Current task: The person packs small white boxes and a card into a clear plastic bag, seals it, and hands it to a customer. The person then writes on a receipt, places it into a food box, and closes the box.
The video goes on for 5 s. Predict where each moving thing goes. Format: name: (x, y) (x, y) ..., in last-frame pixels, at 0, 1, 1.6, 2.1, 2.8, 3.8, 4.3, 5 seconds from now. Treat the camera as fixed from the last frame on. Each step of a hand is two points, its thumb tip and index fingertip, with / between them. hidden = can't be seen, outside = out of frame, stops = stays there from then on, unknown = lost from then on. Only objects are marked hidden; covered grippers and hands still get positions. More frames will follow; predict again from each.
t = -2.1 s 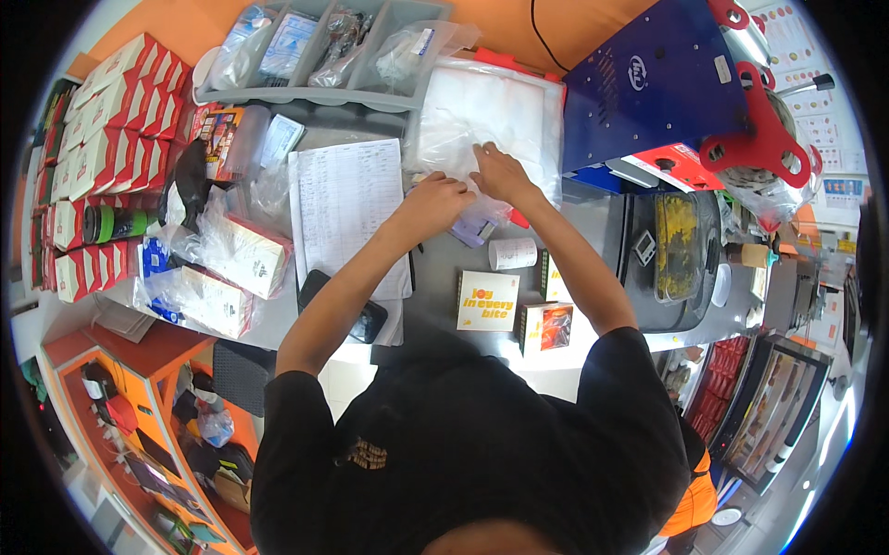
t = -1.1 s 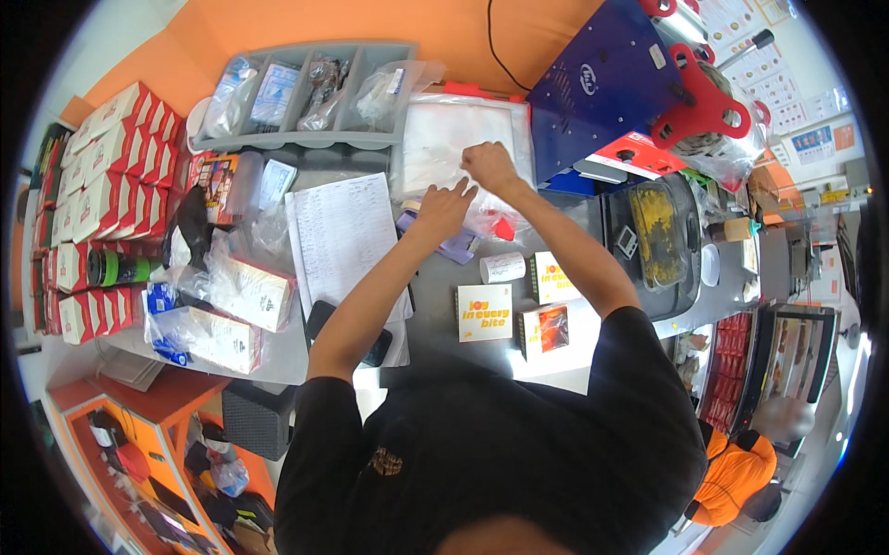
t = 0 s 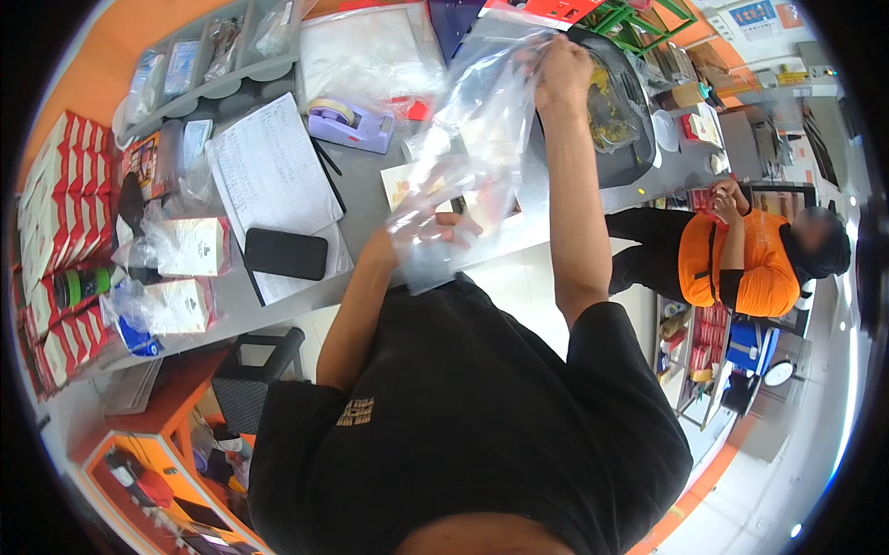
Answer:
clear plastic bag: (465, 153) (458, 339) (412, 425) (369, 381) (349, 406) (410, 366) (437, 366) (426, 416)
left hand: (446, 218)/(460, 169) (379, 341)/(381, 362) (367, 403)/(362, 406) (320, 411)/(315, 411) (302, 427)/(310, 427) (365, 401)/(358, 391) (405, 417)/(361, 397) (404, 414)/(353, 422)
right hand: (554, 35)/(542, 40) (420, 374)/(417, 354) (378, 399)/(374, 393) (407, 322)/(403, 322) (383, 358)/(386, 346) (443, 329)/(444, 314) (509, 339)/(500, 314) (453, 401)/(458, 408)

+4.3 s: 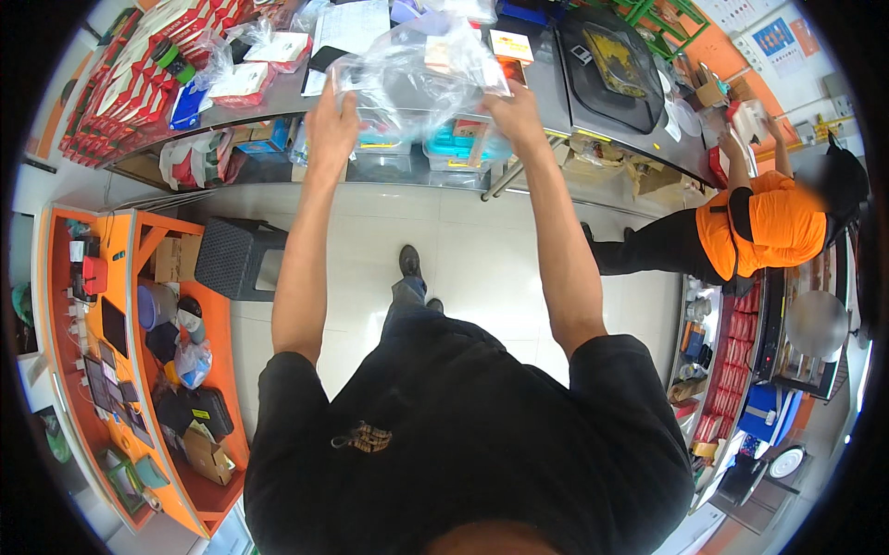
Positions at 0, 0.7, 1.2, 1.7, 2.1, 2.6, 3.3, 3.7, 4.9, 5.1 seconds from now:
clear plastic bag: (414, 80) (381, 204) (382, 175) (362, 162) (379, 171) (363, 160) (344, 205) (152, 221) (398, 112) (402, 113)
left hand: (366, 103)/(344, 81) (362, 211)/(312, 171) (392, 201)/(375, 168) (395, 184)/(368, 165) (367, 197)/(358, 182) (397, 185)/(381, 172) (277, 223)/(281, 231) (287, 236)/(288, 239) (436, 71)/(408, 73) (435, 73)/(413, 79)
right hand: (486, 104)/(483, 87) (418, 209)/(420, 232) (397, 177)/(397, 180) (383, 169)/(377, 166) (391, 154)/(380, 154) (386, 151)/(377, 158) (369, 170)/(363, 171) (300, 204)/(291, 204) (514, 52)/(527, 60) (515, 34)/(518, 43)

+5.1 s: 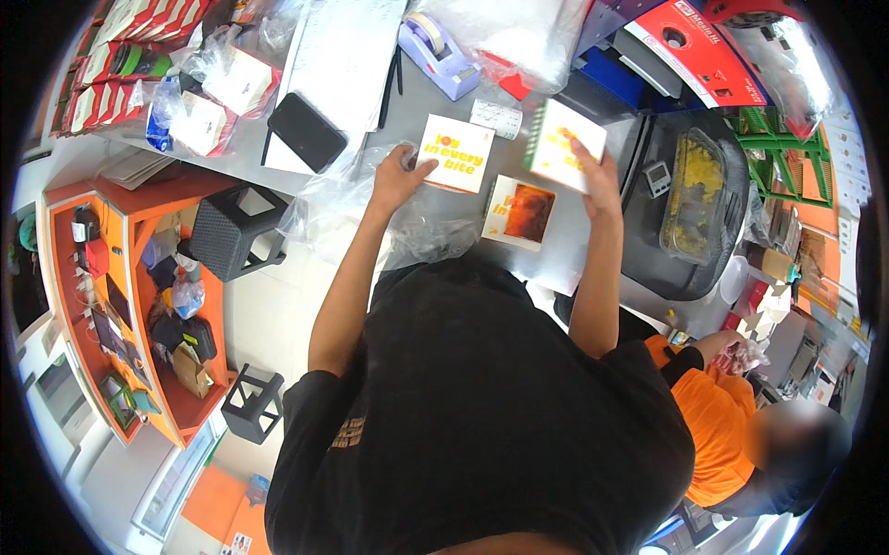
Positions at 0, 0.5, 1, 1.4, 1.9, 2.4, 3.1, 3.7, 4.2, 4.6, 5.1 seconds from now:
clear plastic bag: (375, 219) (403, 218) (378, 211) (335, 203) (366, 201) (379, 210) (403, 204) (394, 234) (397, 233) (395, 235) (425, 235)
small white box with yellow lettering: (454, 154) (452, 152) (449, 149) (449, 149) (449, 149) (449, 149) (445, 142) (339, 122) (358, 92) (344, 93) (437, 161)
small white box with yellow lettering: (567, 146) (452, 153) (364, 123) (290, 91) (366, 105) (394, 105) stops
left hand: (433, 163)/(409, 150) (416, 149)/(415, 149) (344, 127)/(342, 124) (252, 99)/(282, 89) (345, 102)/(329, 101) (397, 169)/(363, 127) (433, 177)/(404, 128) (298, 140)/(327, 124) (311, 114)/(341, 97) (289, 122)/(330, 110) (428, 186)/(409, 174)
right hand: (572, 143)/(577, 137) (452, 150)/(477, 138) (441, 72)/(452, 67) (464, 64)/(470, 69) (474, 82)/(472, 84) (482, 85)/(486, 86) (452, 127)/(490, 89) (383, 27)/(385, 18) (366, 132)/(381, 130) (386, 127)/(388, 102) (450, 158)/(473, 128)

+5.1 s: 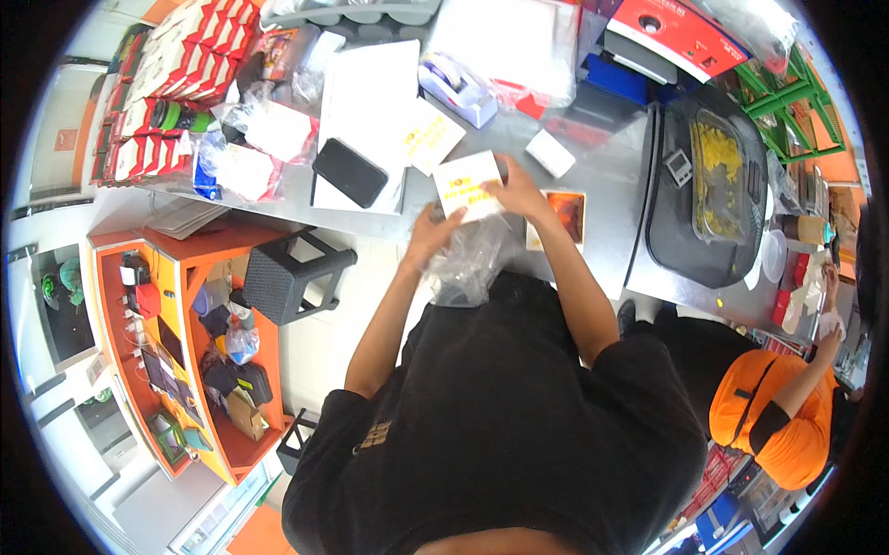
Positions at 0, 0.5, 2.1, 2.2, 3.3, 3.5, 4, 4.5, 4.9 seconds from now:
clear plastic bag: (469, 257) (423, 259) (434, 286) (447, 291) (391, 280) (389, 286) (394, 294) (405, 298) (408, 295)
small white box with yellow lettering: (558, 221) (551, 223) (493, 247) (478, 249) (337, 193) (332, 195) (339, 207) (364, 198) (376, 195)
small orange picture card: (565, 214) (561, 217) (590, 174) stops
left hand: (464, 210)/(447, 203) (336, 249)/(338, 243) (468, 253)/(457, 234) (463, 251)/(453, 233) (310, 203)/(342, 192) (308, 202)/(339, 189) (313, 205)/(343, 191) (326, 213)/(362, 200) (351, 202)/(387, 203)
right hand: (481, 182)/(497, 153) (546, 235)/(579, 187) (499, 243)/(534, 203) (487, 244)/(518, 201) (499, 118)/(505, 121) (488, 124)/(489, 127) (365, 215)/(371, 215) (380, 211)/(392, 198) (432, 212)/(418, 196)

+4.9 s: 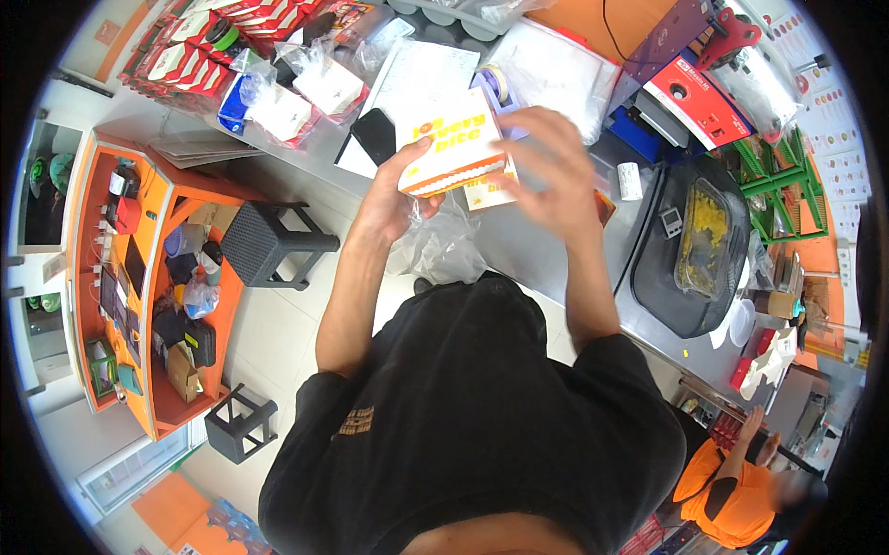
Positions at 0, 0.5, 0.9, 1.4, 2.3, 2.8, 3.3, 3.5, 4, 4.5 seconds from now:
clear plastic bag: (438, 243) (440, 230) (445, 243) (413, 231) (426, 267) (459, 196) (496, 243) (512, 245) (506, 193) (480, 180)
small white box with yellow lettering: (489, 190) (489, 190) (489, 190) (478, 202) (401, 230) (443, 223) (482, 216) (484, 204) (463, 198) (467, 176)
small white box with yellow lettering: (447, 142) (534, 217) (560, 238) stops
left hand: (424, 138)/(445, 157) (528, 218)/(512, 214) (460, 210)/(444, 200) (408, 223)/(401, 198) (511, 377)/(532, 363) (443, 190)/(456, 167) (430, 155)/(437, 150) (444, 175)/(466, 188) (476, 186)/(454, 161) (448, 183)/(440, 187)
right hand: (496, 167)/(494, 147) (541, 254)/(548, 190) (535, 223)/(552, 188) (471, 191)/(474, 181) (416, 227)/(419, 211) (457, 178)/(451, 177) (499, 210)/(501, 203) (501, 197)/(497, 193) (528, 213)/(526, 203) (453, 129)/(462, 87)

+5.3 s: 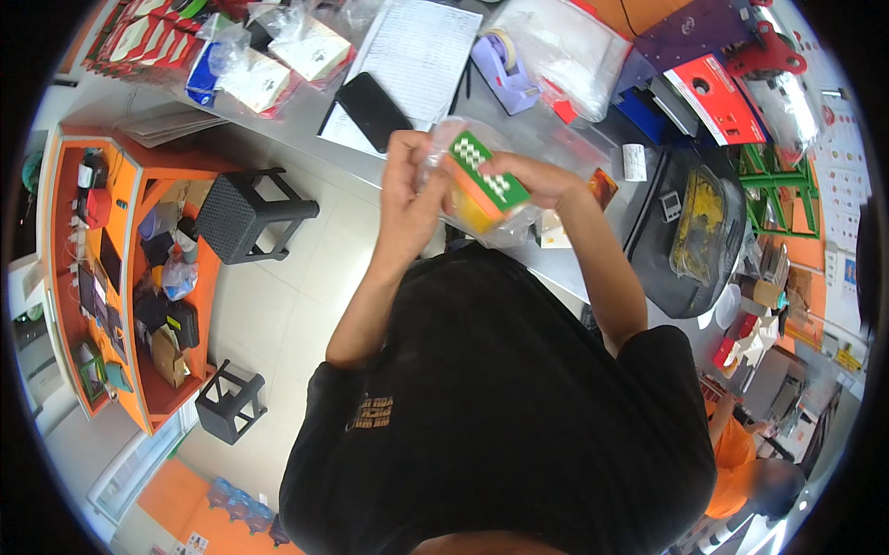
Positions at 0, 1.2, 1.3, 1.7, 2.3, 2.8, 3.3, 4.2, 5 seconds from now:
clear plastic bag: (479, 187) (527, 176) (528, 170) (481, 166) (487, 177) (491, 164) (493, 159) (477, 158) (476, 127)
small white box with yellow lettering: (469, 208) (490, 176) (490, 176) (451, 165) (437, 161) (437, 161) (437, 176) (447, 171) (447, 171)
small white box with yellow lettering: (486, 172) (548, 182) (542, 180) (511, 179) (515, 167) (515, 167) (474, 170) (505, 185) (505, 185)
small white box with yellow lettering: (556, 230) (556, 230) (556, 230) (556, 230) (556, 230) (556, 230) (556, 230) (563, 185) (520, 89)
left hand: (452, 171)/(438, 152) (474, 144)/(475, 137) (451, 133)/(452, 128) (433, 145)/(428, 138) (518, 191)/(509, 159) (504, 167)/(497, 160) (461, 131)/(486, 116) (491, 204)/(493, 188) (459, 173)/(473, 161)
right hand: (479, 171)/(459, 164) (514, 193)/(564, 163) (509, 185)/(559, 159) (496, 176)/(522, 159) (500, 172)/(526, 140) (548, 172)/(562, 170) (595, 166)/(610, 166) (485, 30)/(482, 29) outside

